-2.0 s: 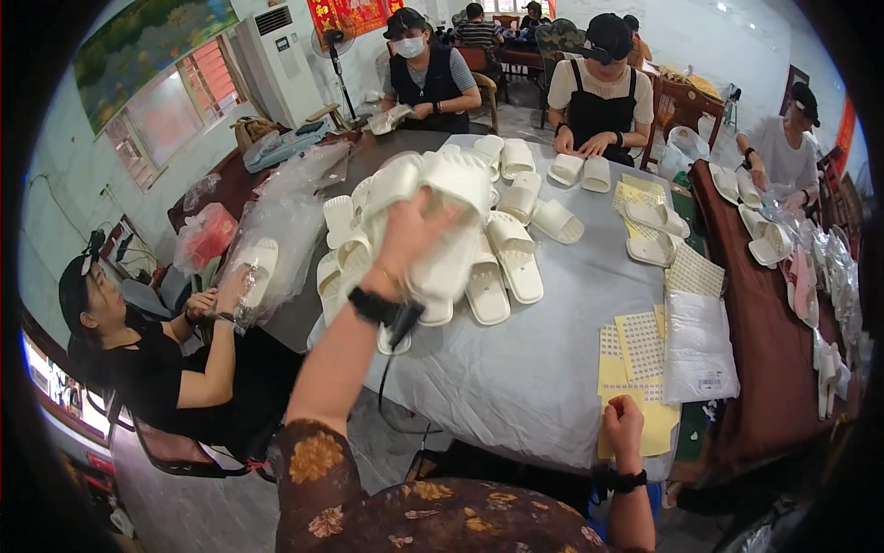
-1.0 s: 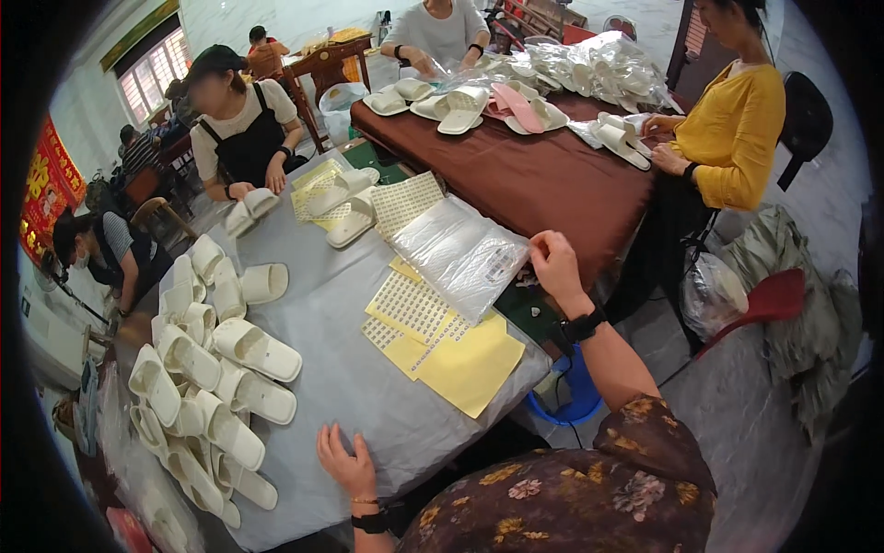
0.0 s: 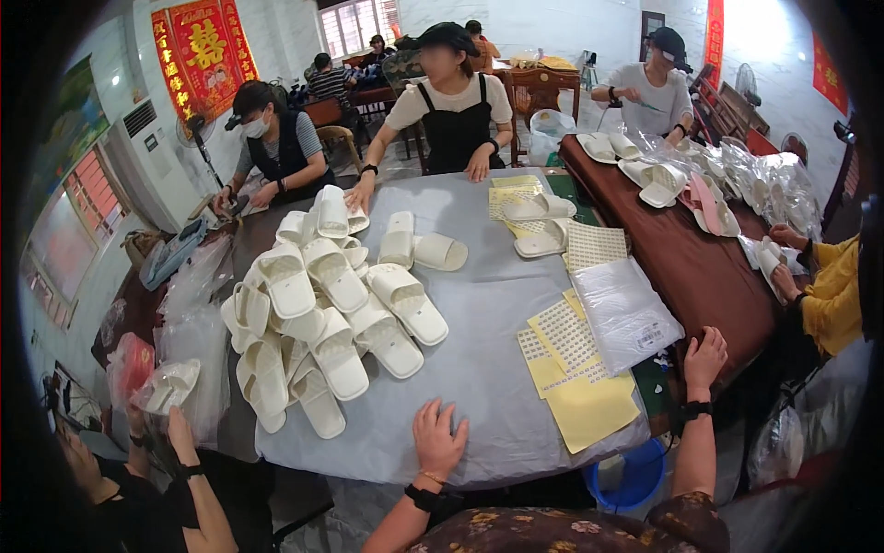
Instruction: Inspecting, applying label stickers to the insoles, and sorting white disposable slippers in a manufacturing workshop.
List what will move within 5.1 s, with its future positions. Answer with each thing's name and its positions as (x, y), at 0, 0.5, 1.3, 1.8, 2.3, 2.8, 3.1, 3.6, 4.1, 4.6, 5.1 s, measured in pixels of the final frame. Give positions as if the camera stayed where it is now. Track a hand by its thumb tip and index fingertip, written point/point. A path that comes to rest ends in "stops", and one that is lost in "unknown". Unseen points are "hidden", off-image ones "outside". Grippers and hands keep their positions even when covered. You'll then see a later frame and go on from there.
right hand: (697, 341)/(708, 329) (700, 340)/(711, 327) (690, 337)/(704, 325) (690, 343)/(706, 326) (606, 403)/(610, 384) (609, 401)/(609, 387) (607, 404)/(608, 395) (607, 404)/(607, 396) (614, 398)/(613, 391) (686, 342)/(688, 337) (724, 301)/(738, 282)

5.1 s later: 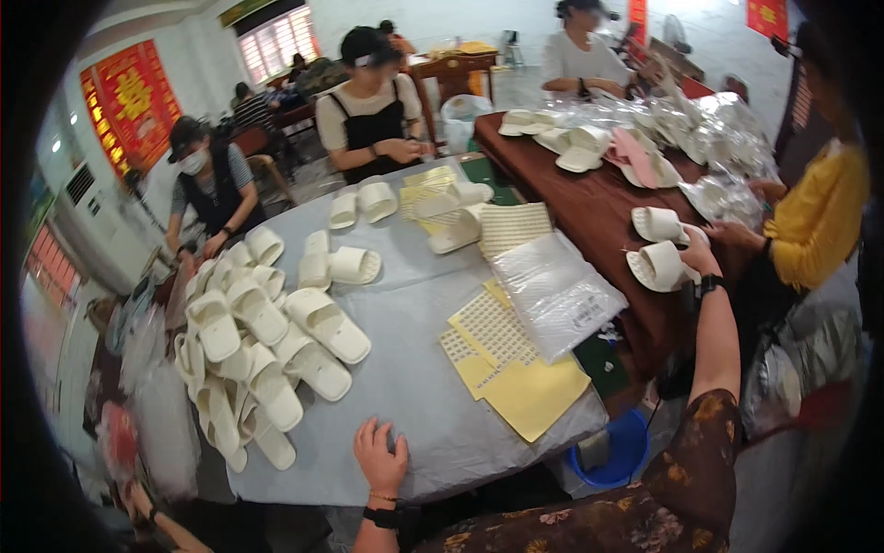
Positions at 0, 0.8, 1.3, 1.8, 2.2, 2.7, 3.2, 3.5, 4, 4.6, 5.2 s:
white slipper: (663, 265) (630, 263) (459, 364) (401, 441) (392, 423) (375, 416) stops
white slipper: (667, 227) (651, 244) (484, 329) (433, 381) (425, 392) stops
left hand: (398, 440)/(385, 428) (408, 432)/(395, 421) (408, 429)/(391, 412) (402, 431)/(367, 408) (398, 414)/(375, 390) (450, 434)/(434, 412) stops
right hand: (668, 251)/(680, 227) (641, 241)/(655, 237) (495, 338)/(502, 332) (472, 400)/(474, 372) (465, 427)/(466, 397) (463, 426)/(459, 413) (466, 426)/(461, 412) (468, 426)/(462, 412) (469, 423)/(462, 412) (471, 418)/(467, 413) (463, 409)/(468, 406)

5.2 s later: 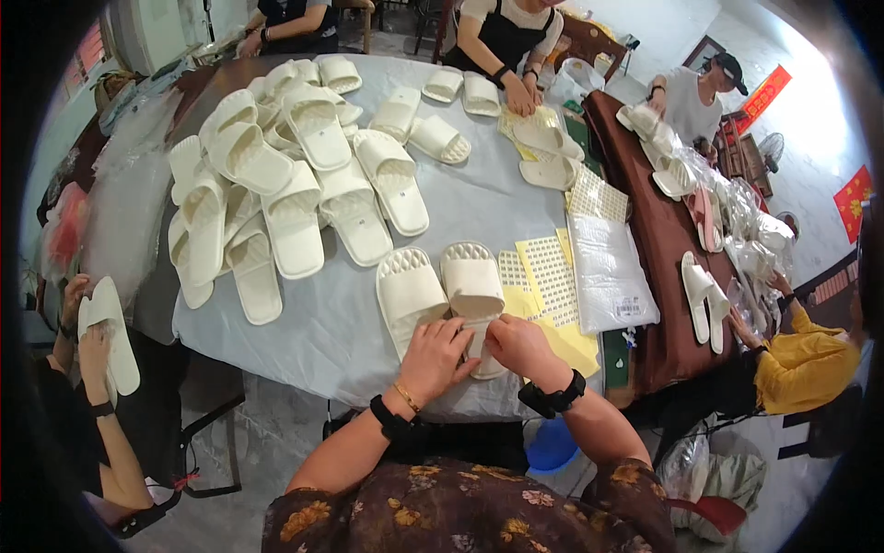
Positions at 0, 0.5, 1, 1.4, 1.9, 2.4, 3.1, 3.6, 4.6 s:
white slipper: (414, 308) (414, 308) (414, 308) (414, 308) (414, 308) (414, 308) (417, 307) (267, 159) (230, 120)
white slipper: (475, 304) (475, 304) (475, 304) (475, 304) (475, 304) (475, 304) (477, 302) (336, 166) (282, 129)
white slipper: hidden hidden hidden hidden hidden hidden (703, 302) (703, 302) (673, 279)
white slipper: hidden hidden hidden hidden hidden hidden (726, 310) (726, 310) (707, 306)
left hand: (475, 360)/(471, 332) (475, 356)/(470, 327) (475, 359)/(471, 329) (475, 357)/(472, 327) (476, 358)/(474, 327) (475, 358)/(472, 328) (479, 320)/(455, 294) (349, 153)/(314, 152) (371, 345)/(360, 322)
right hand: (491, 337)/(496, 337) (491, 335)/(497, 330) (493, 339)/(495, 338) (496, 338)/(497, 334) (494, 327)/(491, 323) (490, 322)/(496, 314) (502, 358)/(506, 352) (502, 359)/(505, 354) (683, 298)/(688, 291)

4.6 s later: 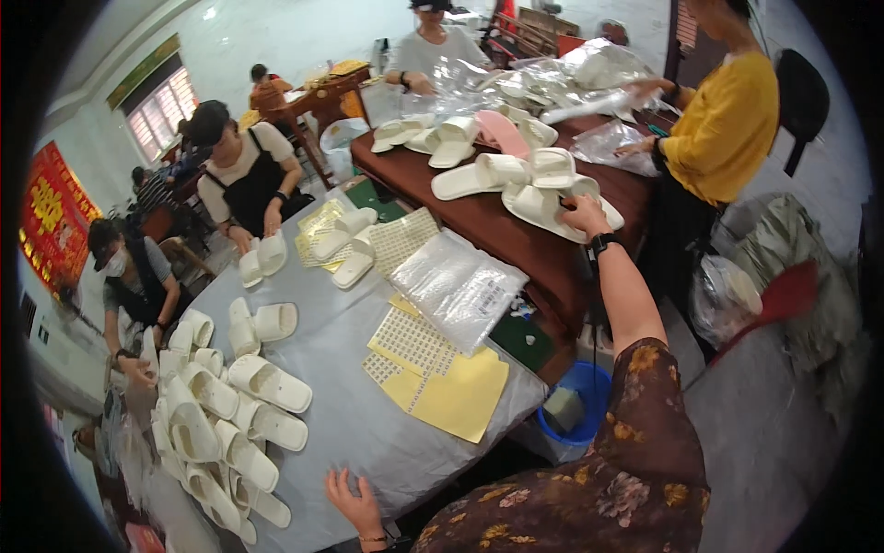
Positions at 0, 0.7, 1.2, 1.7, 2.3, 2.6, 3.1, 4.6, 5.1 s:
white slipper: (543, 212) (567, 222) (420, 364) (367, 460) (357, 444) stops
white slipper: (587, 200) (589, 212) (431, 351) (398, 429) (382, 419) stops
left hand: (362, 481)/(344, 472) (377, 470)/(358, 460) (381, 460)/(358, 440) (390, 464)/(344, 452) (395, 457)/(367, 439) (413, 453)/(402, 440) (405, 456)/(396, 441) (418, 451)/(399, 434) (418, 451)/(399, 433)
right hand: (566, 215)/(566, 202) (579, 223)/(583, 214) (466, 373)/(452, 345) (439, 426)/(422, 406) (417, 409)/(412, 403) (424, 432)/(421, 428) (422, 430)/(421, 426) (420, 427)/(419, 424) (415, 414)/(414, 414)

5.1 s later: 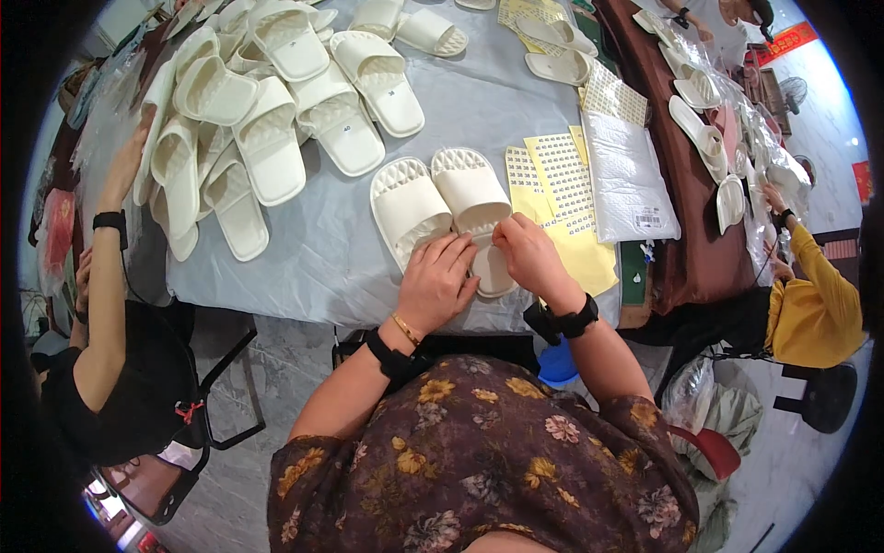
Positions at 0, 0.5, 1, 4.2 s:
white slipper: (414, 220) (414, 220) (414, 220) (382, 224)
white slipper: (477, 216) (477, 216) (477, 216) (421, 193)
left hand: (474, 280)/(475, 247) (476, 280)/(475, 249) (472, 276)/(474, 246) (374, 207)/(387, 196)
right hand: (501, 240)/(500, 239) (495, 241)/(494, 235) (502, 223)/(506, 218) (527, 248)/(528, 247)

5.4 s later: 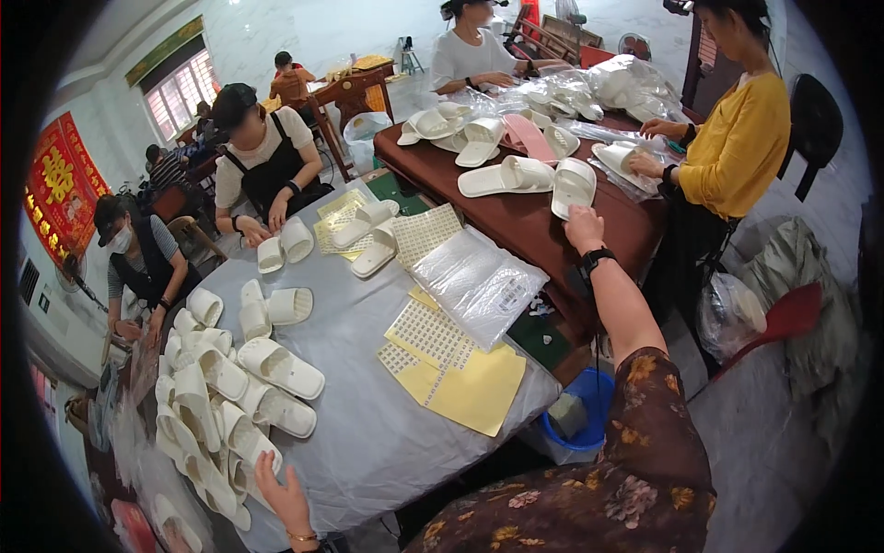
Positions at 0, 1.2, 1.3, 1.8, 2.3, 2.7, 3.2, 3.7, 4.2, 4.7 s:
white slipper: (573, 189) (367, 454) (367, 458) (355, 454) stops
white slipper: (506, 177) (370, 408) (374, 416) (388, 416) stops
left hand: (288, 471)/(268, 454) (367, 463)/(356, 447) (367, 466)/(354, 450) (375, 468)/(352, 454) (429, 441)/(406, 427) (429, 435)/(405, 411) (416, 434)/(403, 430) (427, 441)/(409, 435) (423, 444)/(402, 430) (423, 445)/(402, 429)
right hand: (567, 221)/(573, 208) (439, 425)/(419, 427) (443, 432)/(423, 435) (459, 448)/(445, 448) (416, 416)/(414, 414) (416, 415)/(419, 412) (413, 409)/(416, 403) (424, 412)/(425, 407) (429, 411)/(431, 409) (423, 412)/(423, 406)

